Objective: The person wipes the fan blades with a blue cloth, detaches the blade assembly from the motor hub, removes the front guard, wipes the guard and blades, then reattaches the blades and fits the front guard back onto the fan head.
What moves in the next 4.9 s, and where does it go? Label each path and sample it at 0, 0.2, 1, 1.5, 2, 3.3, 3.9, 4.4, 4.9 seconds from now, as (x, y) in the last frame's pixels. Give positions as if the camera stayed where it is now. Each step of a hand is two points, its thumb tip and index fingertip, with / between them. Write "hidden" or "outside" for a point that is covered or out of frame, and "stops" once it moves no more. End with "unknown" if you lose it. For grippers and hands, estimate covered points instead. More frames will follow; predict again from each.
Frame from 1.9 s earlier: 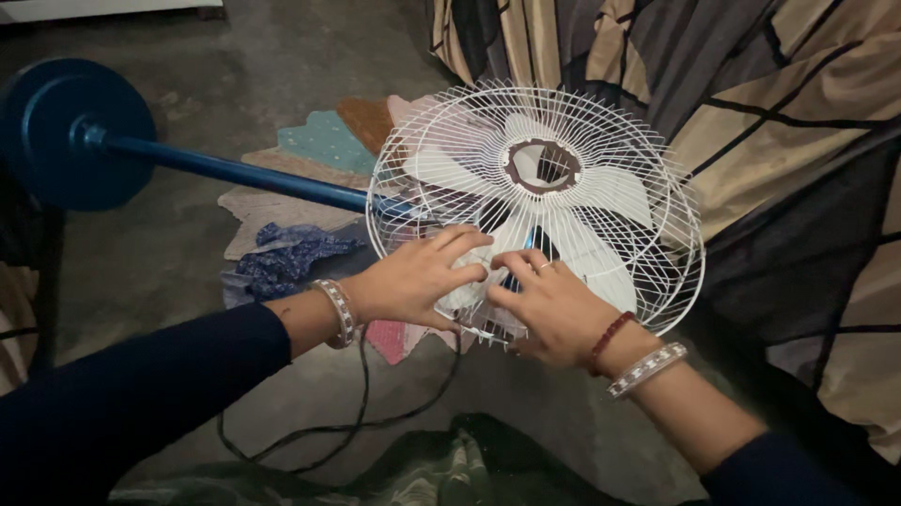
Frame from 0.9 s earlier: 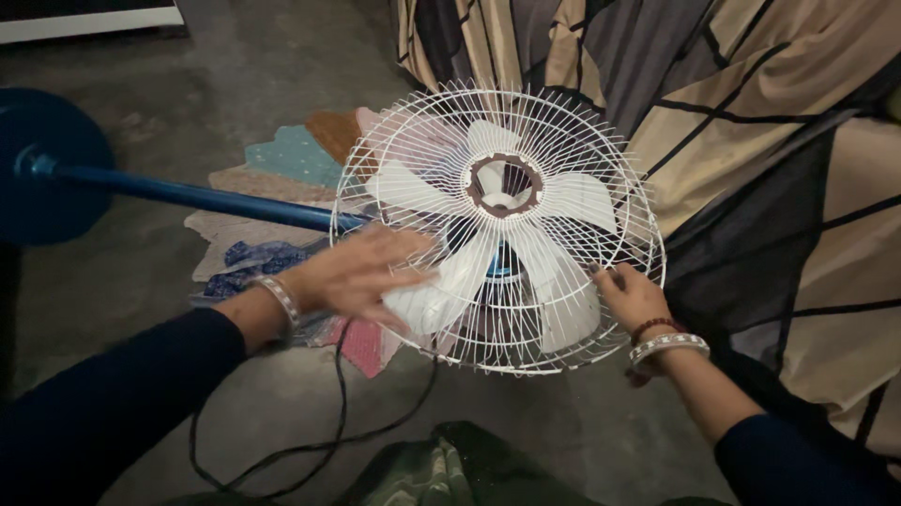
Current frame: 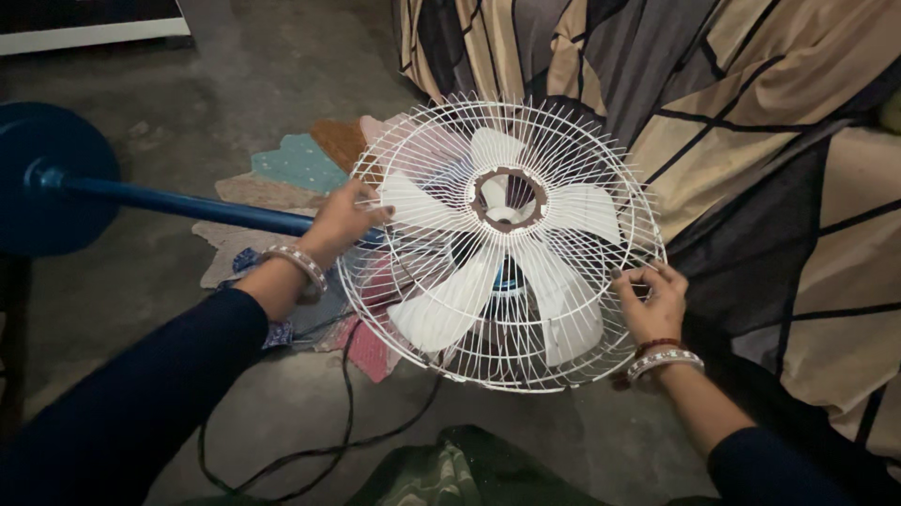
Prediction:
left hand: (393, 212)/(377, 203) (393, 208)/(379, 198) (396, 202)/(373, 200) (393, 209)/(366, 205) (394, 220)/(365, 212) (391, 220)/(368, 219) (393, 218)/(369, 216) (385, 215)/(369, 217) (379, 214)/(338, 189)
right hand: (615, 281)/(626, 280) (626, 270)/(636, 272) (659, 277)/(649, 275) (653, 270)/(648, 268) (650, 267)/(655, 264) (657, 258)/(645, 271) (659, 259)/(647, 269) (650, 273)/(662, 282) (650, 273)/(668, 274)

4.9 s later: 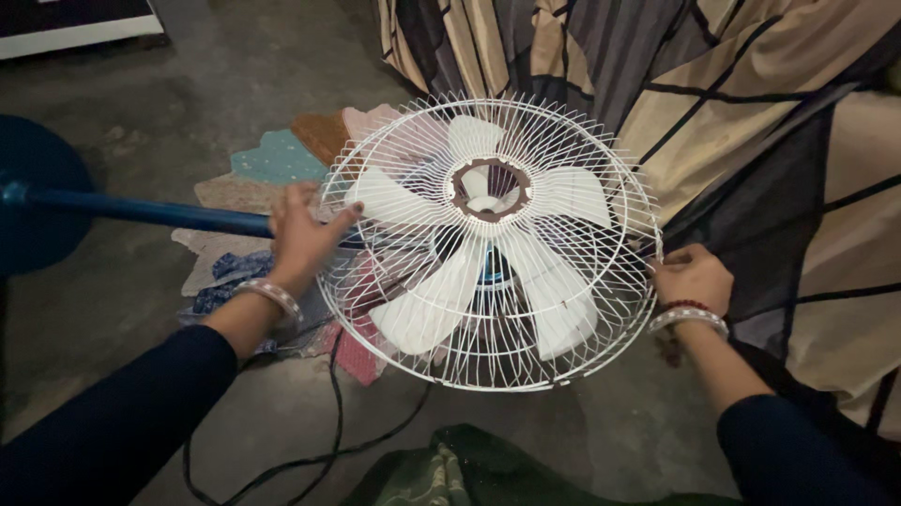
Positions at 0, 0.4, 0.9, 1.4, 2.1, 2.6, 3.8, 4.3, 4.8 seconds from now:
left hand: (358, 214)/(313, 190) (356, 212)/(323, 201) (306, 227)/(323, 224) (319, 239)/(321, 221) (327, 237)/(324, 228) (327, 240)/(337, 245) (331, 273)/(349, 265) (332, 276)/(347, 274) (337, 267)/(345, 277)
right hand: (650, 261)/(670, 261) (655, 265)/(664, 262) (665, 266)/(675, 263) (666, 266)/(677, 267) (349, 336)/(350, 294) (364, 358)/(361, 280) (369, 307)/(366, 264) (362, 311)/(361, 265) (357, 315)/(354, 283)

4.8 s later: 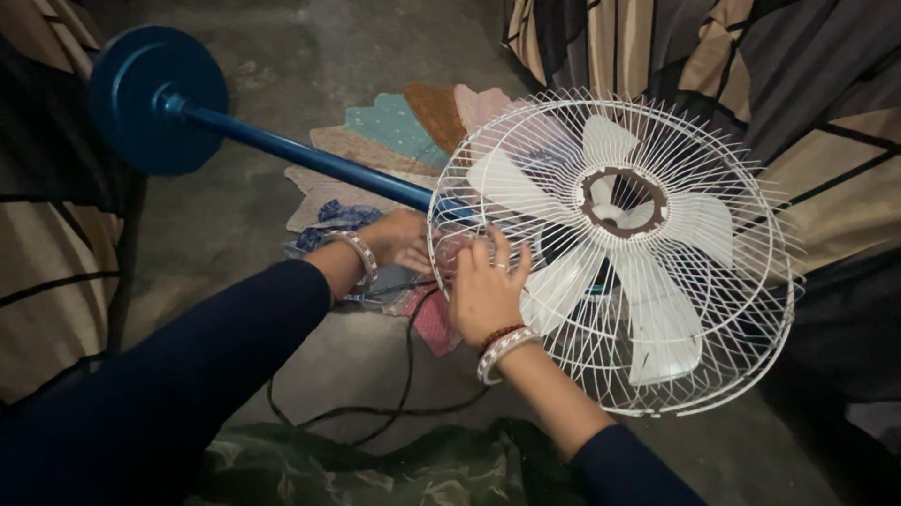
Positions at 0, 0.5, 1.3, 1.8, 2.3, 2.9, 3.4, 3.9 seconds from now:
white wire front fan guard: (617, 232) (616, 231) (618, 242) (614, 234) (596, 246) (597, 256) (600, 261) (602, 271)
left hand: (439, 231)/(443, 242) (434, 228)/(443, 246) (427, 206)/(420, 195) (629, 111)/(633, 93) (737, 105)/(732, 99) (751, 106)/(734, 111) (757, 110)/(733, 118) (762, 107)/(741, 113)
right hand: (460, 283)/(464, 250) (491, 263)/(508, 229) (559, 249)/(597, 215) (770, 116)/(778, 123) (742, 144)/(739, 154) (735, 143)/(725, 162) (733, 146)/(725, 157) (741, 157)/(735, 169)

